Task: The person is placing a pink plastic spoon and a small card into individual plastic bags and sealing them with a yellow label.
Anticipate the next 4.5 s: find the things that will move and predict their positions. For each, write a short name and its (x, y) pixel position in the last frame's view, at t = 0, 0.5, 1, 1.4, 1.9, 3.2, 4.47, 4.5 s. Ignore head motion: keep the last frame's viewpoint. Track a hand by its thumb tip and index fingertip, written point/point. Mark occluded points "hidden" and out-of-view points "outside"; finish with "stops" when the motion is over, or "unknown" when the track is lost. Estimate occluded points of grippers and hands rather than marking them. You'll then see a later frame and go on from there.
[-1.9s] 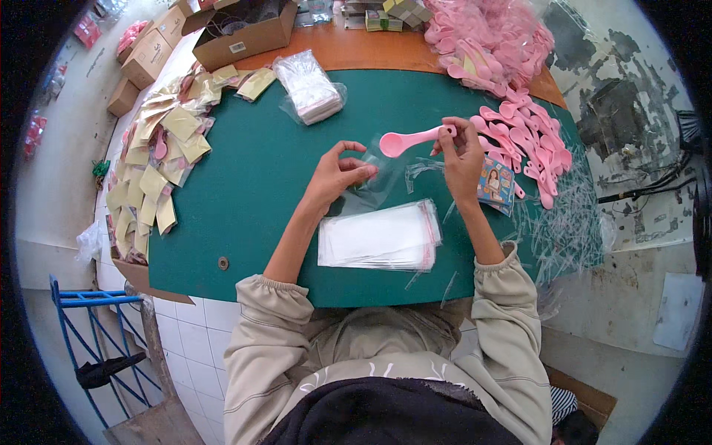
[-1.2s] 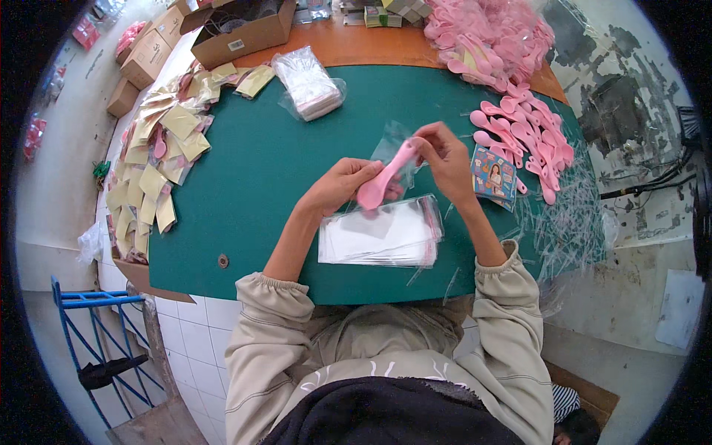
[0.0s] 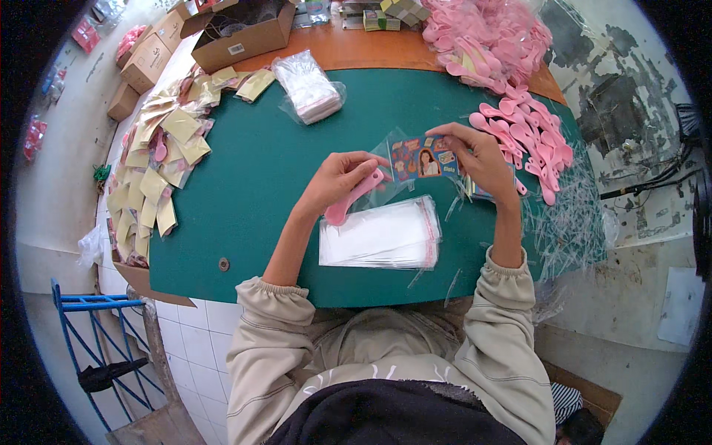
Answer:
pink plastic spoon: (354, 197) (349, 211) (366, 208) (375, 184) hidden hidden (399, 173) (399, 173)
clear plastic bag: (365, 184) (369, 201) (374, 198) (383, 178) (377, 158) (388, 147) stops
blue picture card with yellow back: (425, 158) (412, 181) (386, 189) (387, 172) (372, 138) (387, 136) stops
left hand: (377, 164)/(385, 167) (379, 188)/(381, 190) (370, 181)/(373, 156) (350, 171)/(354, 148) (364, 153)/(379, 154) (372, 174)/(366, 150) (377, 172)/(369, 171) (377, 171)/(368, 170)
right hand: (449, 143)/(435, 137) (424, 165)/(417, 159) (404, 179)/(399, 176) (401, 174)/(404, 173) (390, 172)/(385, 155) (378, 196)/(383, 188) (400, 165)/(405, 168) (400, 165)/(406, 168)

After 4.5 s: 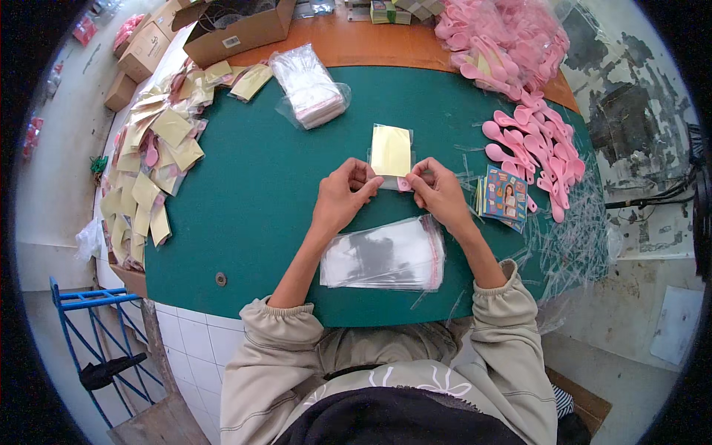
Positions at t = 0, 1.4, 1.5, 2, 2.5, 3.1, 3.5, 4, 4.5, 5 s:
clear plastic bag: (392, 158) (225, 162) stops
blue picture card with yellow back: (390, 150) (225, 159) stops
pink plastic spoon: hidden (510, 137) (490, 139) (434, 189) (420, 182) (356, 236) (361, 229) (362, 244) stops
clear plastic bag: hidden (386, 241) (387, 236) (380, 216) (379, 211) (372, 214) (373, 209) (377, 233) stops
blue picture card with yellow back: (506, 195) (506, 195) (506, 195) (506, 195) (506, 195) (506, 195) (518, 186) (430, 213) (435, 208) (428, 213)
left hand: (381, 182)/(371, 179) (396, 223)/(394, 212) (392, 219)/(390, 210) (383, 203)/(376, 197) (388, 196)/(385, 180) (381, 185)/(396, 198) (382, 184)/(395, 191) (394, 213)/(396, 218) (392, 213)/(397, 218) (391, 206)/(393, 212)
right hand: (406, 176)/(412, 178) (534, 138)/(537, 134) (521, 135)/(524, 130) (447, 167)/(458, 155) (440, 163)/(455, 149) (420, 210)/(409, 194) (523, 173)/(534, 167) (439, 202)/(445, 187) stops

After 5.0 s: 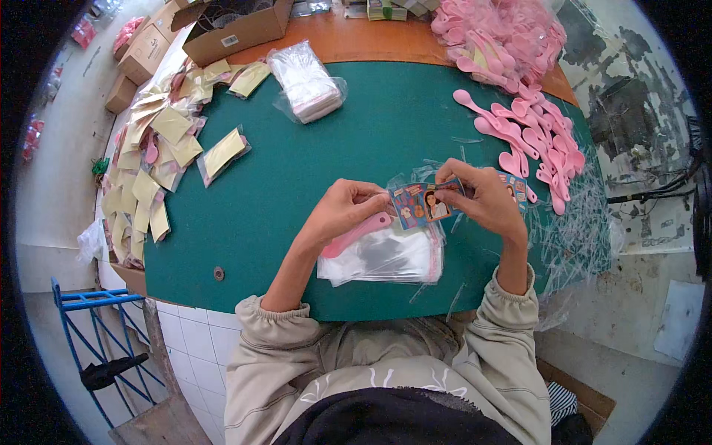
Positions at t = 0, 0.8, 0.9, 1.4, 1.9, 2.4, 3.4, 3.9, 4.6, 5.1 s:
pink plastic spoon: (356, 234) (357, 241) (357, 244) (357, 240) (347, 242) (353, 241) (374, 224) (379, 210) (392, 169) (411, 183)
clear plastic bag: (370, 222) (372, 231) (372, 233) (372, 231) (369, 231) (370, 230) (382, 216) (390, 201) (405, 183) (402, 169)
blue picture card with yellow back: (426, 202) (416, 207) (413, 211) (416, 206) (396, 216) (411, 211) (391, 210) (397, 195) (395, 172) (401, 155)
left hand: (389, 198)/(392, 205) (394, 215)/(397, 173) (395, 217)/(399, 175) (392, 216)/(402, 181) (390, 210)/(395, 182) (391, 214)/(396, 188) (366, 222)/(376, 174) (356, 218)/(367, 166) (375, 175)/(380, 172) (382, 189)/(382, 172)
right hand: (441, 195)/(445, 183) (425, 202)/(423, 189) (425, 203)/(424, 192) (416, 202)/(422, 191) (408, 207)/(416, 195) (421, 207)/(428, 191) (421, 210)/(417, 198) (420, 198)/(427, 195) (416, 189)/(416, 172) (417, 169)/(421, 149)

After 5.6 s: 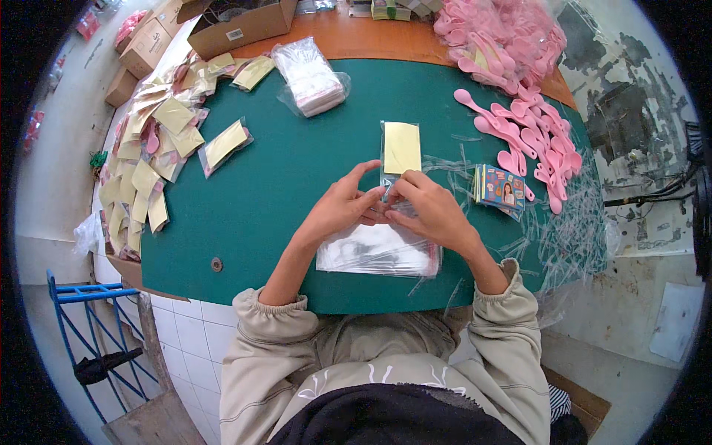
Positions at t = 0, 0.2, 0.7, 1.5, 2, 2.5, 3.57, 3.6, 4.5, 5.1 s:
pink plastic spoon: (402, 176) (399, 175) (390, 173) (399, 171) (403, 172) (401, 171) (285, 181) stops
clear plastic bag: (400, 159) (400, 159) (388, 154) (392, 156) (392, 151) (389, 149) (291, 155) stops
blue picture card with yellow back: (402, 148) (401, 148) (390, 145) (391, 142) (392, 144) (389, 143) (294, 150) stops
pink plastic spoon: hidden hidden hidden hidden hidden hidden (521, 142) (514, 140) (429, 160) (423, 179)
clear plastic bag: hidden hidden hidden hidden hidden hidden (385, 223) (386, 223) (370, 199) (376, 207)
left hand: (381, 188)/(378, 167) (380, 189)/(377, 167) (369, 178)/(367, 156) (369, 179)/(371, 166) (378, 178)/(374, 177) (375, 175)/(368, 169) (393, 208)/(397, 196) (392, 207)/(396, 196) (390, 199)/(386, 179) (395, 201)/(399, 175)
right hand: (392, 215)/(396, 201) (388, 215)/(394, 203) (434, 179)/(437, 174) (416, 183)/(413, 171) (413, 171)/(413, 174) (410, 166)/(416, 163) (533, 151)/(537, 146) (530, 146)/(532, 142) (461, 145)/(462, 135) (445, 157)/(446, 146)

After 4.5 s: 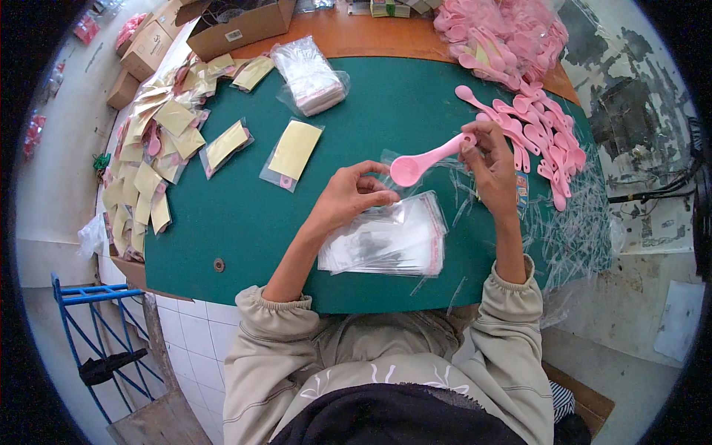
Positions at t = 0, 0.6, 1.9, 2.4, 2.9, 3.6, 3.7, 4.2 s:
pink plastic spoon: (431, 158) (425, 177) (362, 221) (362, 231) (362, 233) (359, 236) (360, 236) (350, 236)
clear plastic bag: (373, 198) (378, 206) (378, 202) (379, 212) (377, 221) (376, 226) (377, 227) (370, 225)
blue picture card with yellow back: (521, 187) (521, 187) (521, 161) (437, 197) (436, 198) (433, 209) (423, 214) (409, 207)
left hand: (393, 198)/(389, 177) (397, 200)/(401, 173) (386, 176)/(398, 182) (395, 191)/(398, 196) (397, 196)/(398, 203) (400, 199)/(400, 202) (403, 204)/(401, 205) (400, 203)/(408, 174)
right hand: (463, 142)/(464, 132) (448, 155)/(448, 144) (521, 159)/(529, 152) (439, 185)/(439, 178) (441, 186)/(440, 178) (431, 199)/(432, 191) (422, 203)/(423, 195) (487, 129)/(485, 113)

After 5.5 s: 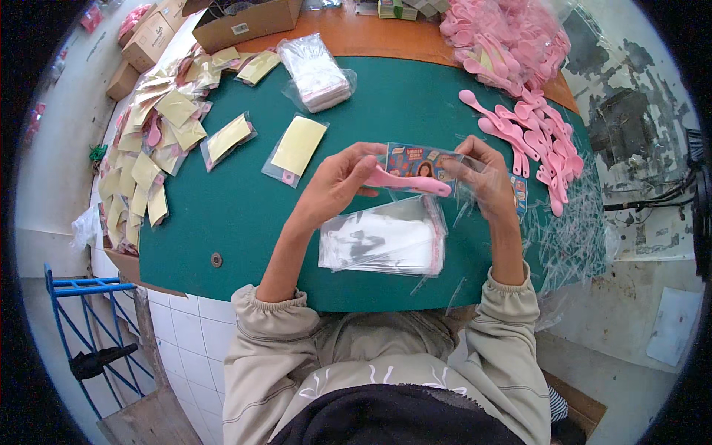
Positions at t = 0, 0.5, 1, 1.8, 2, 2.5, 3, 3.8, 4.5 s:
pink plastic spoon: (407, 182) (406, 185) (417, 157) (412, 166) (411, 168) (408, 173) (411, 166) (404, 178) (400, 188)
clear plastic bag: (421, 172) (415, 176) (429, 154) (403, 154) (405, 154) (398, 152) (399, 157) (392, 153) (377, 163)
blue picture card with yellow back: (421, 164) (412, 170) (422, 142) (404, 135) (404, 135) (400, 140) (398, 139) (392, 145) (375, 157)
left hand: (374, 158)/(384, 166) (381, 169)/(377, 174) (378, 160)/(380, 157) (384, 181)/(381, 158) (383, 181)/(379, 160) (381, 177)/(390, 173) (371, 169)/(379, 161) (379, 171)/(373, 170) (368, 151)/(364, 151)
right hand: (442, 169)/(453, 164) (434, 176)/(439, 175) (434, 162)/(441, 159) (405, 198)/(405, 185) (397, 205)/(400, 195) (476, 149)/(482, 148) (416, 179)/(418, 170) (412, 175)/(416, 176) (405, 181)/(408, 177)

